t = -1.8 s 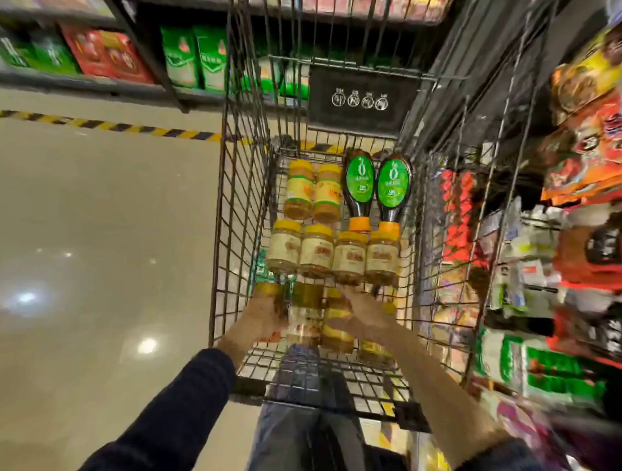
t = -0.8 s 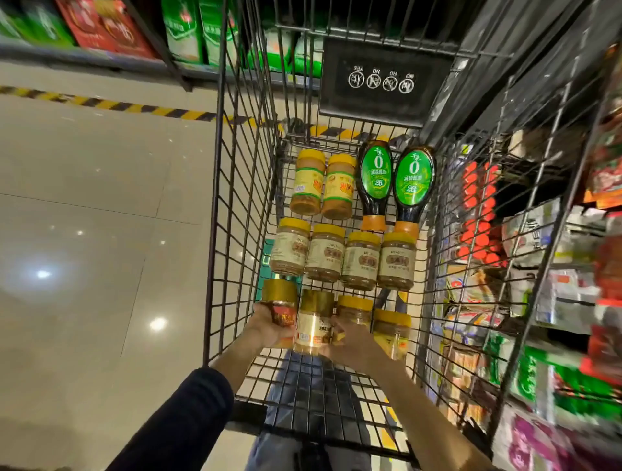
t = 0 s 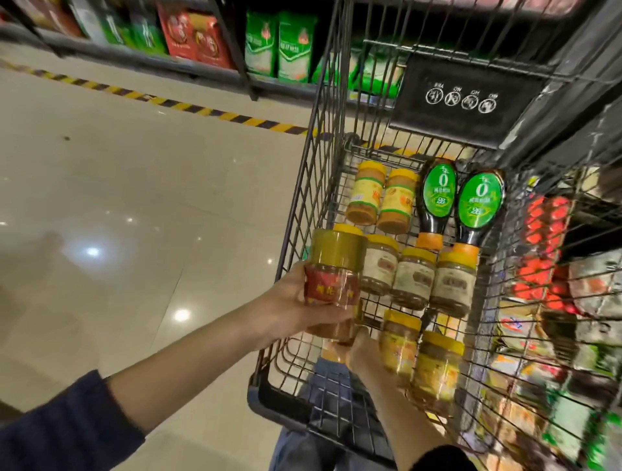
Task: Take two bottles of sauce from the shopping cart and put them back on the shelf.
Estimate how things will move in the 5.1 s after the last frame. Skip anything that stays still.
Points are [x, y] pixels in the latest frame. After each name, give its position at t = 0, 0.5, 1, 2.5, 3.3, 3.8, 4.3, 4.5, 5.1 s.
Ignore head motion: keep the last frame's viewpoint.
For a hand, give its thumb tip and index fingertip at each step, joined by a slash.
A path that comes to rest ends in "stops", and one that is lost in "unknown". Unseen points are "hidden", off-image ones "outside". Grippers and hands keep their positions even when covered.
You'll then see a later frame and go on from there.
gold-lidded jar with red label: [333, 282] [319, 289] [451, 335] hidden hidden hidden hidden hidden hidden
gold-lidded jar with white label: [340, 342] [344, 331] [480, 299] hidden hidden hidden hidden hidden hidden
left hand: [351, 318]/[341, 268] [344, 323]/[339, 279] [490, 456]/[437, 265] unknown
right hand: [325, 345]/[345, 339] [342, 324]/[345, 331] [452, 340]/[468, 298] unknown

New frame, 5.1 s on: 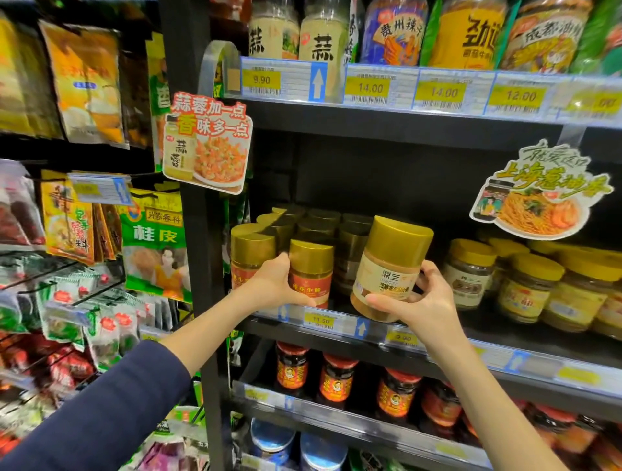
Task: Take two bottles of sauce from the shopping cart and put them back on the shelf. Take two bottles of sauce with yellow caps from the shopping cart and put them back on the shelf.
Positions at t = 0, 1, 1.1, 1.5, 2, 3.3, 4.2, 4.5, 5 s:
gold-lidded jar with white label: [390, 269] [372, 269] [374, 269] [378, 273] [357, 265] [348, 281] [348, 281] hidden hidden
left hand: [320, 303]/[304, 262] [373, 235]/[357, 194] [392, 237]/[366, 202] [401, 242]/[375, 224] [375, 238]/[360, 211] [346, 270]/[357, 211] outside unknown
right hand: [366, 298]/[397, 256] [349, 293]/[383, 253] [350, 292]/[383, 254] [355, 298]/[388, 257] [353, 321]/[388, 263] [353, 372]/[368, 307] outside/[127, 448] outside outside

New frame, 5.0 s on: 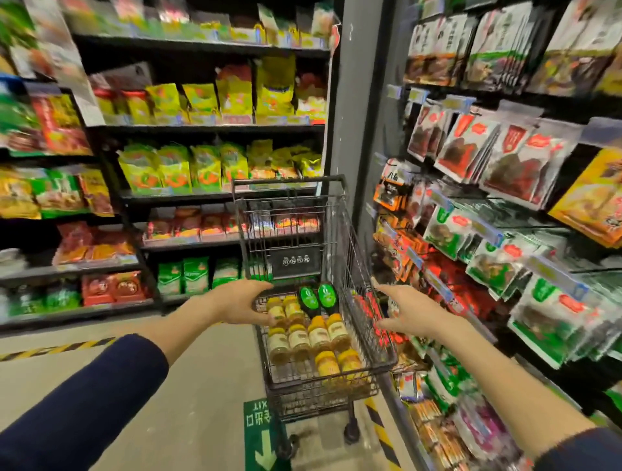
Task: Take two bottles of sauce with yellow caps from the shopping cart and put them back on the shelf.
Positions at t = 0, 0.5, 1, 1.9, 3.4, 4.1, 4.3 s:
yellow-capped jar with yellow label: [328, 367] [328, 367] [328, 367] [327, 368] [318, 281] [402, 192] [458, 210]
yellow-capped jar with yellow label: [351, 366] [351, 366] [351, 366] [353, 369] [351, 282] [459, 208] [532, 239]
left hand: [281, 319]/[275, 280] [311, 308]/[303, 289] [325, 352]/[307, 345] [335, 375]/[333, 368] [330, 289]/[320, 274] [410, 214]/[401, 187] [442, 242]/[453, 199]
right hand: [374, 322]/[375, 279] [368, 302]/[362, 280] [356, 336]/[348, 326] [356, 370]/[356, 356] [351, 290]/[351, 280] [439, 232]/[462, 205] [494, 264]/[536, 228]

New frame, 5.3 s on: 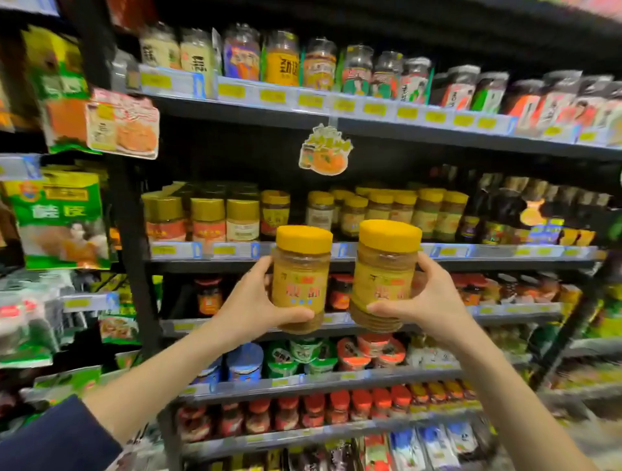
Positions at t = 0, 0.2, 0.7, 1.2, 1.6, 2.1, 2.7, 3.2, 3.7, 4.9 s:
yellow-capped jar with yellow label: [300, 279] [319, 268] [282, 241] [254, 232] [242, 235] [245, 238] [262, 224] [315, 212] [323, 200] [308, 217]
yellow-capped jar with yellow label: [384, 276] [392, 259] [347, 218] [306, 204] [282, 217] [276, 221] [277, 216] stops
left hand: [317, 315]/[295, 258] [334, 304]/[314, 254] [295, 265]/[277, 229] [267, 255]/[248, 221] [259, 255]/[232, 223] [258, 260]/[238, 227] [274, 245]/[253, 213] [323, 237]/[308, 202] [297, 232]/[287, 218] [267, 260]/[257, 235]
right hand: [363, 313]/[383, 257] [374, 291]/[392, 245] [332, 239]/[352, 208] [293, 222]/[311, 202] [274, 235]/[287, 208] [268, 242]/[280, 215] [284, 218]/[291, 192] [314, 206]/[311, 183] [324, 195]/[322, 171] [307, 221]/[309, 204]

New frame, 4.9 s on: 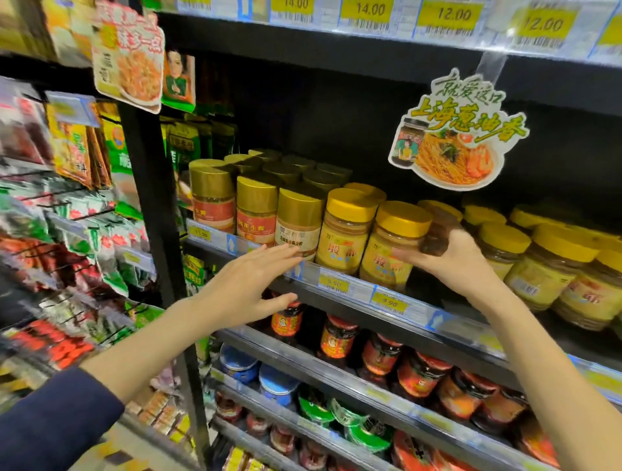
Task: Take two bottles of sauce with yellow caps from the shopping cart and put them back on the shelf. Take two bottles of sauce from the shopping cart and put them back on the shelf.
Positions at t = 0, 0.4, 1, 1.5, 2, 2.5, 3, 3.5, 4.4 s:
yellow-capped jar with yellow label: [394, 247] [398, 232] stops
left hand: [301, 295]/[305, 249] [141, 344]/[173, 283] outside outside outside outside outside outside outside
right hand: [387, 254]/[408, 222] [325, 368]/[349, 307] outside outside outside outside outside outside outside

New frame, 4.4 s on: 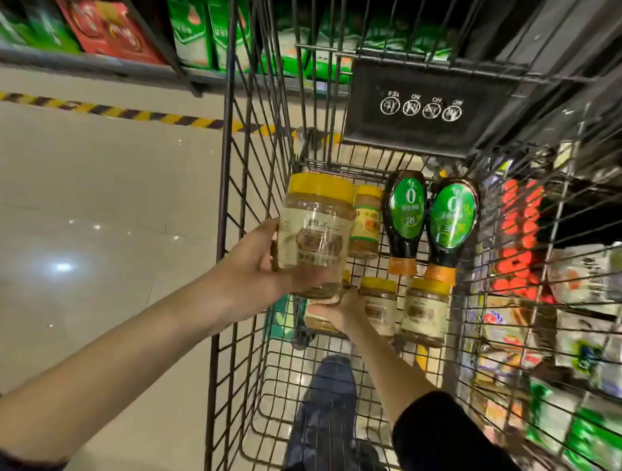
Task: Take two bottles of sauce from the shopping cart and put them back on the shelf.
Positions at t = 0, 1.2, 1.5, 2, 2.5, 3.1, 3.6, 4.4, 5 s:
yellow-capped sesame paste jar with cream label: [314, 236] outside hidden hidden hidden hidden hidden hidden hidden
yellow-capped sesame paste jar with cream label: [326, 309] outside hidden hidden hidden hidden hidden hidden hidden
right hand: [302, 311]/[333, 301] outside unknown

